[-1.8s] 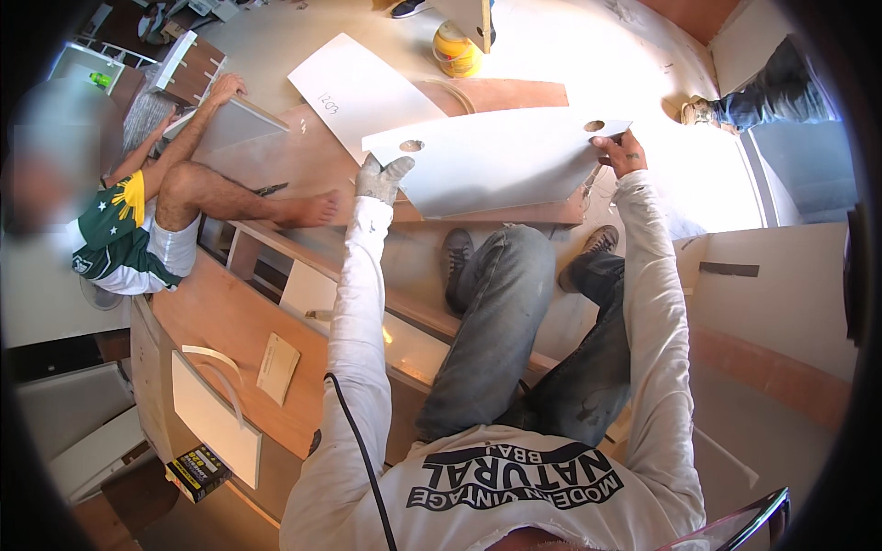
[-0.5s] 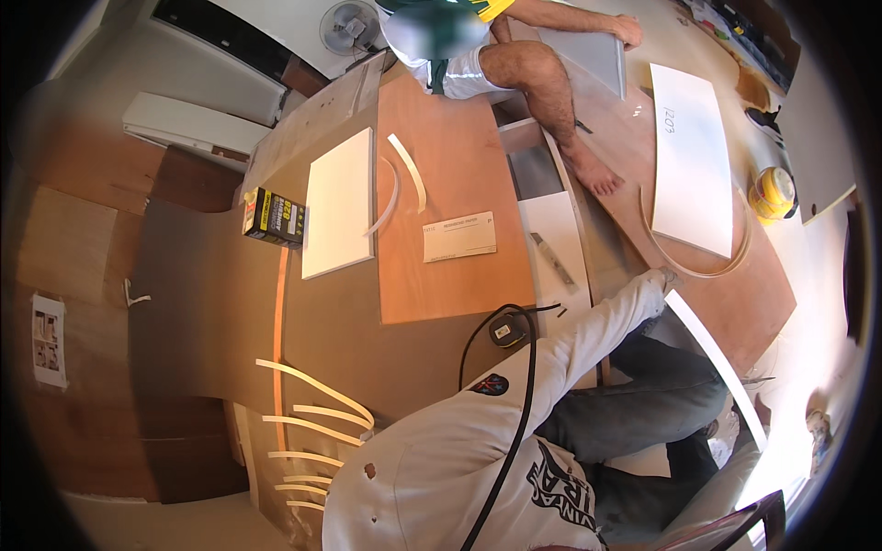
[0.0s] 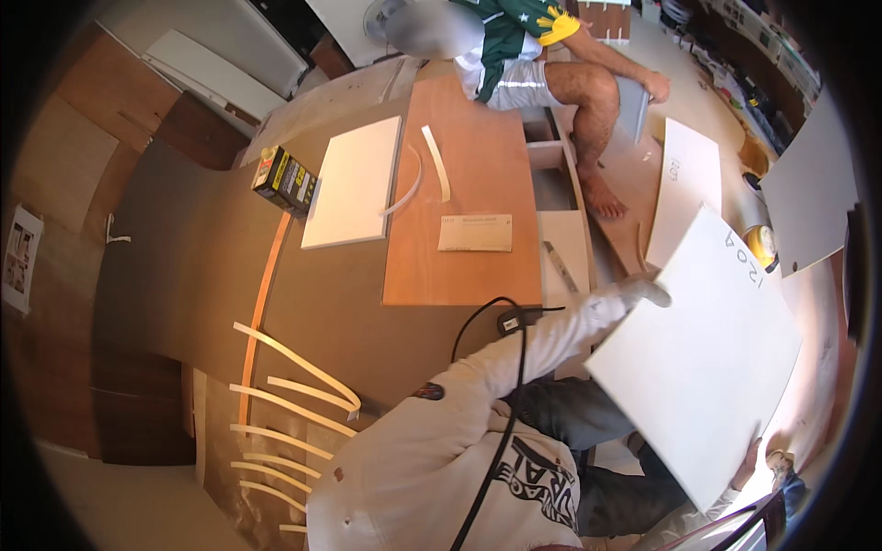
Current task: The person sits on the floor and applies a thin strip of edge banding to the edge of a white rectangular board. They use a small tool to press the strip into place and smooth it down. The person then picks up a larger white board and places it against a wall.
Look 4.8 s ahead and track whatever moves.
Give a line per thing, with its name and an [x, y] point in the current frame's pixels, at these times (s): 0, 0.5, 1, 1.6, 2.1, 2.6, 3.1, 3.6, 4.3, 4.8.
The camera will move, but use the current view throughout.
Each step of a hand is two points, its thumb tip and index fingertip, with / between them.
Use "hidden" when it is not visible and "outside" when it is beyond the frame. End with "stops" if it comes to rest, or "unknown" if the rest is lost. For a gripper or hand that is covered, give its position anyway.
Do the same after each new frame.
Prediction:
small white board marked 1204: [700, 351] [602, 334] [601, 317] [615, 320] [578, 321] [385, 265] [339, 277] [311, 281] [321, 284] [322, 278]
left hand: [649, 328]/[650, 308] [531, 316]/[532, 299] [591, 293]/[591, 273] [522, 297]/[522, 281] [501, 309]/[517, 295] [341, 317]/[350, 301] [296, 329]/[297, 318] [292, 331]/[296, 321] [305, 327]/[308, 322] [310, 319]/[315, 312]
right hand: [752, 436]/[737, 419] [684, 395]/[677, 372] [641, 339]/[632, 321] [683, 376]/[679, 363] [699, 349]/[692, 337] [687, 231]/[683, 231] [611, 251]/[619, 262] [605, 273]/[610, 283] [598, 280]/[603, 290] [599, 282]/[603, 291]

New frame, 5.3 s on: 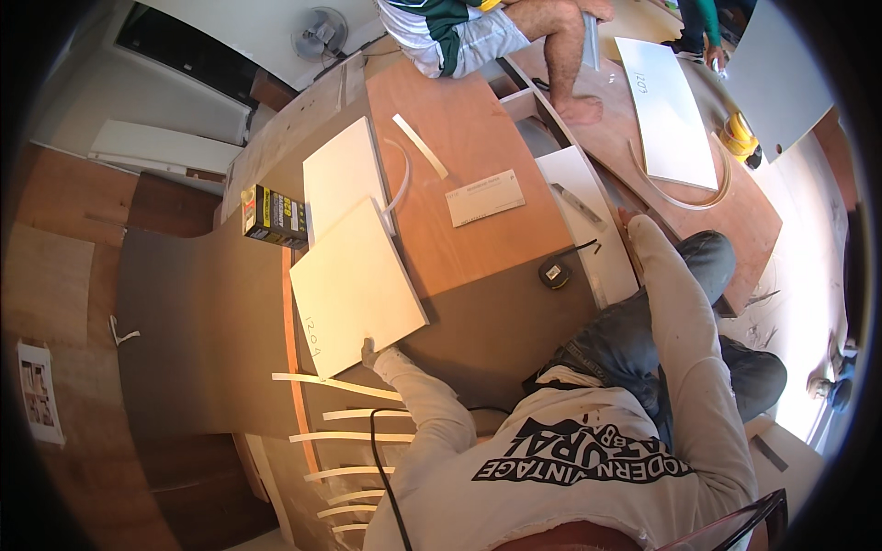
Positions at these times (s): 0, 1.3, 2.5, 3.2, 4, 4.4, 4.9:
small white board marked 1204: [356, 287] [348, 269] [356, 254] [373, 237] stops
left hand: [365, 337]/[368, 330] [354, 320]/[361, 320] [409, 285]/[407, 287] [471, 243]/[453, 233] [732, 356]/[737, 345] [713, 350]/[711, 346] [720, 352]/[717, 351]
right hand: [625, 210]/[631, 216] [615, 212]/[620, 216] [620, 211]/[625, 211] [699, 249]/[696, 231] [762, 359]/[765, 355] [751, 339]/[750, 344] [755, 350]/[760, 346]

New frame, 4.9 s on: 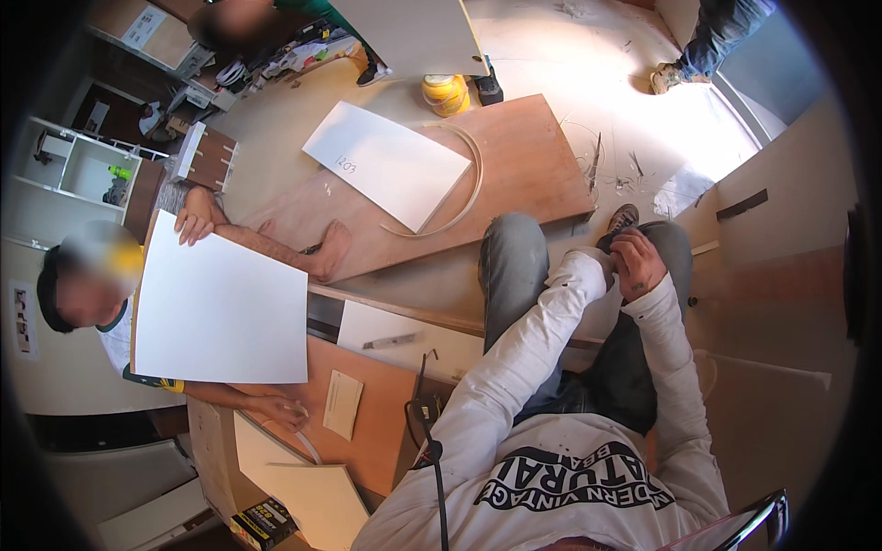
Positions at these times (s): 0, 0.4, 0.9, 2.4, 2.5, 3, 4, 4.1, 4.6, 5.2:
left hand: [601, 276]/[599, 275] [587, 246]/[575, 237] [587, 266]/[578, 255] [474, 210]/[480, 219] [474, 229]/[480, 238] [526, 121]/[520, 120] [543, 26]/[542, 36] [546, 27]/[547, 37] [540, 19]/[546, 21] outside
right hand: [618, 254]/[619, 245] [660, 245]/[656, 235] [660, 241]/[654, 226] [730, 307]/[726, 307] [730, 307]/[725, 308] [714, 182]/[709, 184] outside outside outside outside

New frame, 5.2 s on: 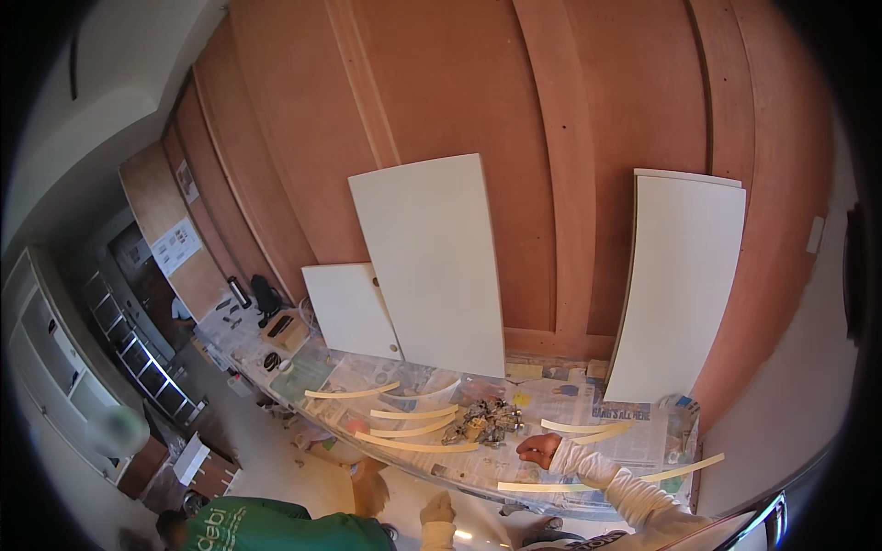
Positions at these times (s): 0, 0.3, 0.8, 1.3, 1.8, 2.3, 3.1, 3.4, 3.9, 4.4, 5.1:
tall white board: [675, 287] [675, 287] [675, 287] [675, 287] [669, 274] [679, 281] [677, 272] [679, 271] [685, 265] [682, 261] [706, 274]
left hand: [447, 497]/[450, 498] [425, 426]/[420, 420] [502, 366]/[504, 356] [632, 325]/[618, 290] [642, 276]/[613, 256] [649, 277]/[621, 254] [656, 283]/[627, 259] [648, 284]/[625, 267] [650, 284]/[637, 280] [649, 290]/[634, 277] [608, 242]/[584, 237]
right hand: [520, 459]/[519, 453] [546, 387]/[549, 386] [611, 385]/[611, 381] [734, 302]/[740, 297] [718, 278]/[719, 271] [722, 279]/[719, 283] [732, 291]/[725, 292] [730, 298]/[729, 290] [733, 314]/[730, 319] [730, 312]/[723, 316] [779, 222]/[765, 213]

